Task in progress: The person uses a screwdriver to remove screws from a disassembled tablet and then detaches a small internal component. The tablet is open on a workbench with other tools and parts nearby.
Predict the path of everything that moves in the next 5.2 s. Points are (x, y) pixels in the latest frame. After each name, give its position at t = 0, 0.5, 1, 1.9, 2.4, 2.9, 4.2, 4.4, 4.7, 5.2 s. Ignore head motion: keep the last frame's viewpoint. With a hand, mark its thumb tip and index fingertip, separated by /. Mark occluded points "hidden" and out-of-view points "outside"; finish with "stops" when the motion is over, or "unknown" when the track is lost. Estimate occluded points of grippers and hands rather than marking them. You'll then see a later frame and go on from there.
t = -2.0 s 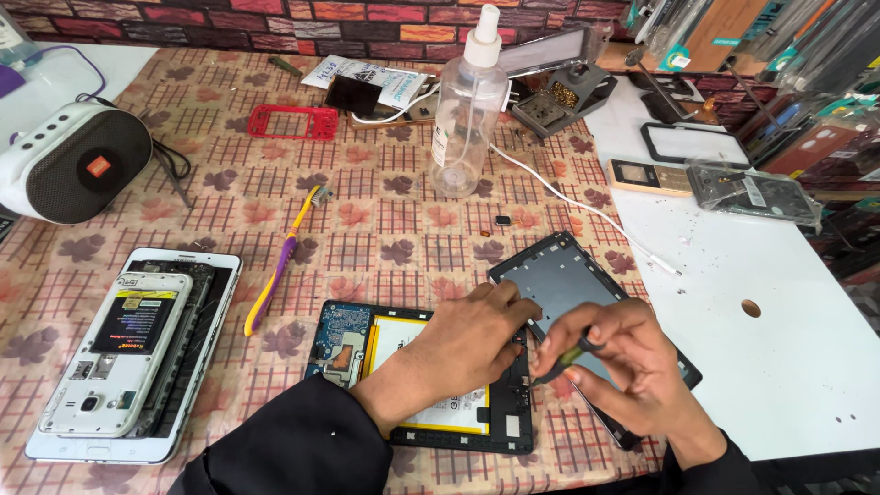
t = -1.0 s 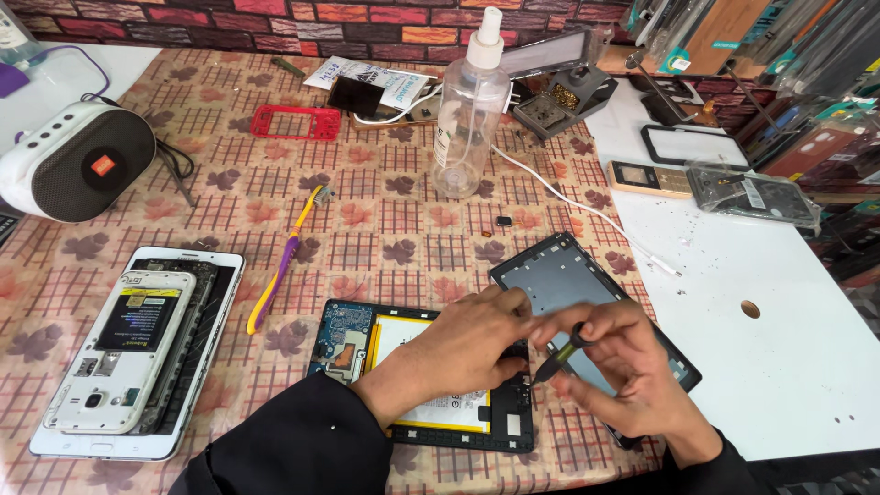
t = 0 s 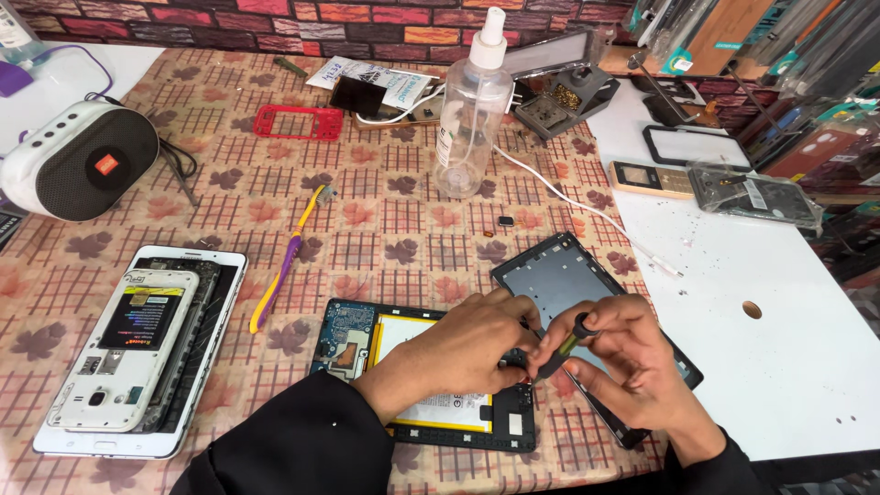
black and green screwdriver: (564, 349) (571, 354) (579, 375) (583, 345) (620, 332) (649, 335) (831, 364) (834, 367) (812, 364) (623, 409)
left hand: (520, 384)/(527, 373) (525, 391)/(533, 374) (525, 396)/(535, 389) (526, 394)/(527, 380) (536, 394)/(552, 368) (552, 407)/(558, 377) (654, 366)/(661, 335) (667, 358)/(660, 335) (653, 361)/(656, 332) (509, 493)/(563, 338)
right hand: (565, 373)/(587, 327) (574, 370)/(593, 324) (578, 389)/(614, 345) (587, 357)/(617, 313) (621, 343)/(674, 297) (651, 343)/(711, 297) (840, 372)/outside (836, 375)/outside (812, 374)/outside (630, 422)/(668, 362)

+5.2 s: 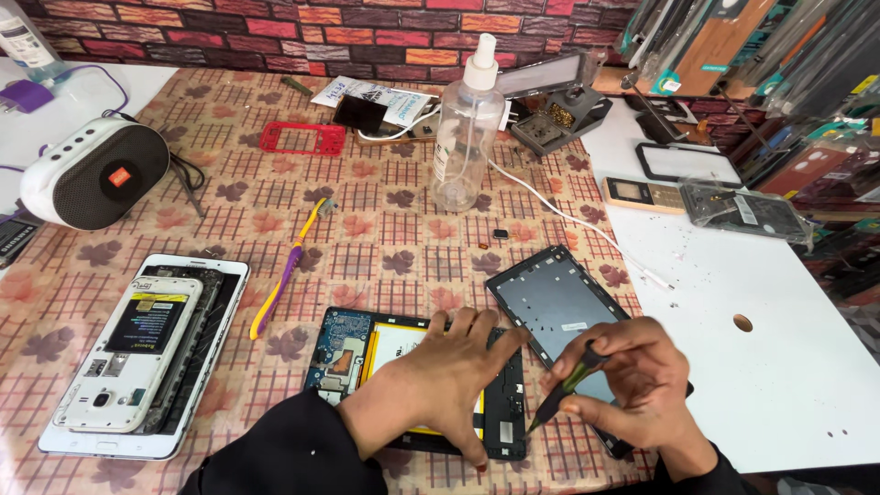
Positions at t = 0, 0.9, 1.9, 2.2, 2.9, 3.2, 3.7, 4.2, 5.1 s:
black and green screwdriver: (564, 388) (504, 393) (496, 407) (501, 401) (499, 394) (502, 390) (505, 374) (543, 312) (476, 353)
left hand: (471, 469)/(524, 332) (439, 444)/(469, 324) (456, 434)/(476, 339) (460, 433)/(484, 362) (466, 427)/(474, 411) (465, 421)/(469, 413) (465, 418)/(464, 406) (487, 346)/(491, 337) (470, 304)/(470, 288)
right hand: (572, 400)/(600, 346) (504, 415)/(525, 367) (504, 437)/(516, 391) (505, 425)/(522, 383) (507, 413)/(519, 372) (513, 404)/(524, 368) (520, 380)/(538, 343) (553, 317)/(590, 287) (486, 365)/(507, 324)

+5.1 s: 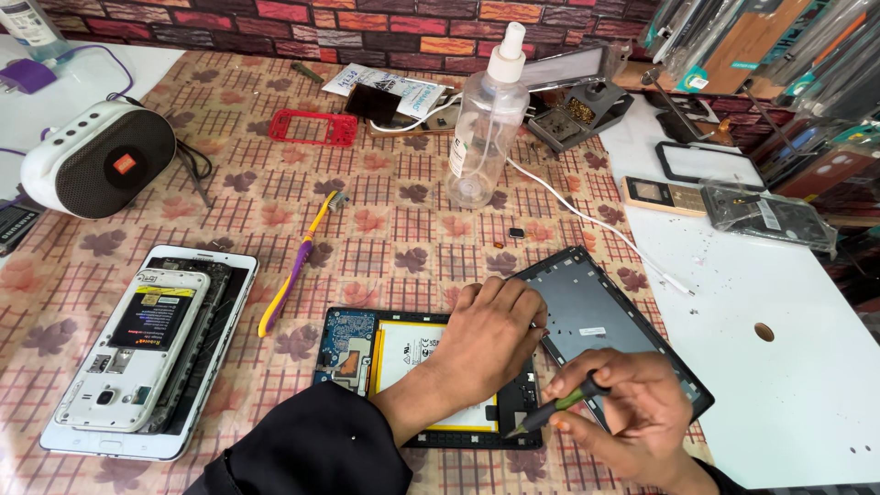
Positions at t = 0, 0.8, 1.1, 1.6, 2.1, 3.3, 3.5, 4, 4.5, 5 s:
black and green screwdriver: (557, 406) (560, 406) (555, 411) (530, 422) (528, 420) (515, 426) (515, 423) (525, 431) (530, 435) (531, 421)
left hand: (537, 337)/(537, 318) (541, 334)/(541, 318) (538, 335)/(537, 320) (509, 345)/(513, 329) (506, 345)/(508, 327) (471, 425)/(499, 369) (470, 425)/(497, 370) (466, 453)/(498, 418) (469, 463)/(494, 440) (468, 465)/(479, 447)
right hand: (567, 419)/(602, 374) (564, 426)/(599, 376) (558, 431)/(592, 382) (531, 442)/(572, 395) (525, 441)/(566, 394) (523, 445)/(544, 400) (521, 445)/(548, 407) (531, 446)/(556, 403) (538, 451)/(569, 408) (538, 439)/(576, 390)

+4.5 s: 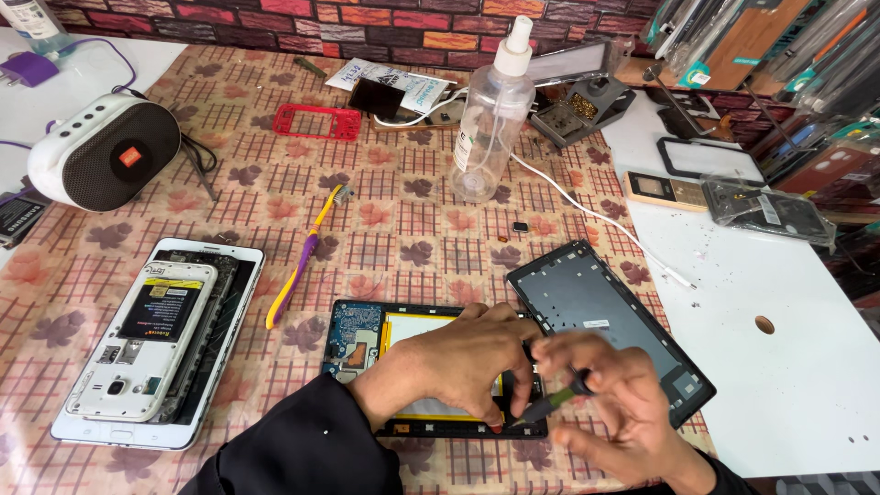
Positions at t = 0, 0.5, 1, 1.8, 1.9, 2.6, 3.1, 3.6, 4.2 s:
black and green screwdriver: (553, 401) (554, 388) (664, 326) (651, 345) (609, 355) (547, 366) (579, 361) (520, 413) (493, 411)
opened tablet with exposed battery: (433, 370) (433, 370) (433, 370) (433, 370) (434, 379) (403, 388) (400, 390) (382, 398) (382, 398)
left hand: (490, 433)/(514, 412) (489, 436)/(499, 418) (539, 364)/(545, 359) (519, 407)/(522, 339) (514, 407)/(510, 343) (450, 424)/(474, 335) (449, 439)/(471, 343) (446, 444)/(471, 344) (434, 449)/(448, 345)
right hand: (560, 418)/(593, 374) (560, 406)/(600, 356) (666, 331)/(749, 318) (635, 347)/(666, 301) (592, 365)/(590, 330) (525, 363)/(525, 348) (560, 342)/(562, 328) outside/(482, 380) outside/(478, 323)

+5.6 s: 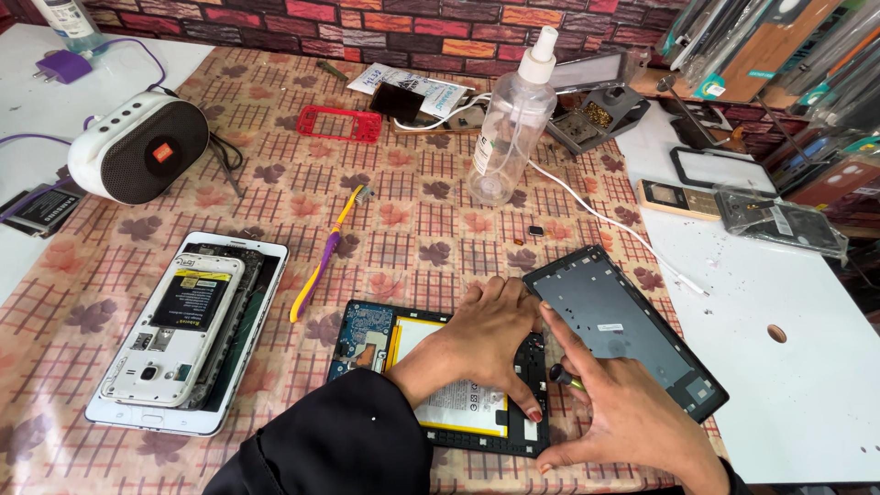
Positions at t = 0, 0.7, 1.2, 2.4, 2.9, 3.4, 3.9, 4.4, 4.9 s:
black and green screwdriver: (571, 381) (586, 403) (652, 385) (611, 469) (659, 441) (654, 426) (657, 441) (679, 444) (619, 441)
small black plastic speaker cover: (529, 391) (529, 391) (529, 391) (529, 391) (529, 391) (535, 388) (540, 374) (498, 279) (448, 250)
left hand: (529, 423)/(527, 325) (527, 387)/(519, 323) (526, 375)/(521, 319) (547, 330)/(546, 321) (553, 328)/(579, 334) (554, 341)/(587, 339) (564, 338)/(583, 336) (497, 233)/(503, 221) (434, 218)/(414, 203)
right hand: (539, 466)/(549, 303) (552, 466)/(534, 338) (643, 384)/(602, 374) (646, 448)/(622, 434) (670, 425)/(648, 411) (666, 416)/(643, 415) (669, 429)/(643, 416) (691, 419)/(655, 400) (588, 454)/(584, 411)

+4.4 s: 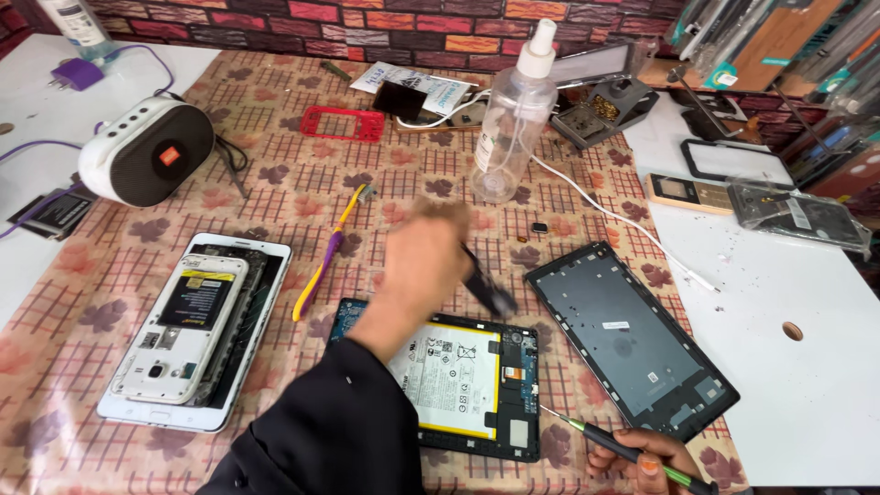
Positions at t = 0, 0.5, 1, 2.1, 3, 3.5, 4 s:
black and green screwdriver: (633, 455) (578, 450) (520, 451) (344, 299) (354, 325) (350, 328) (359, 333)
opened tablet with exposed battery: (433, 380) (433, 380) (445, 390) (409, 388) (399, 419) (391, 429) (391, 429)
small black plastic speaker cover: (481, 283) (432, 255) stops
left hand: (452, 248)/(457, 237) (387, 235)/(368, 220) (365, 400)/(358, 371) (309, 388)/(311, 373) (333, 368)/(335, 361) (334, 370)/(337, 365) (342, 373)/(343, 368)
right hand: (643, 431)/(615, 410) (546, 462)/(547, 420) (494, 464)/(497, 444) (348, 305)/(357, 266) (347, 350)/(356, 295) (350, 357)/(355, 305) (361, 354)/(363, 308)

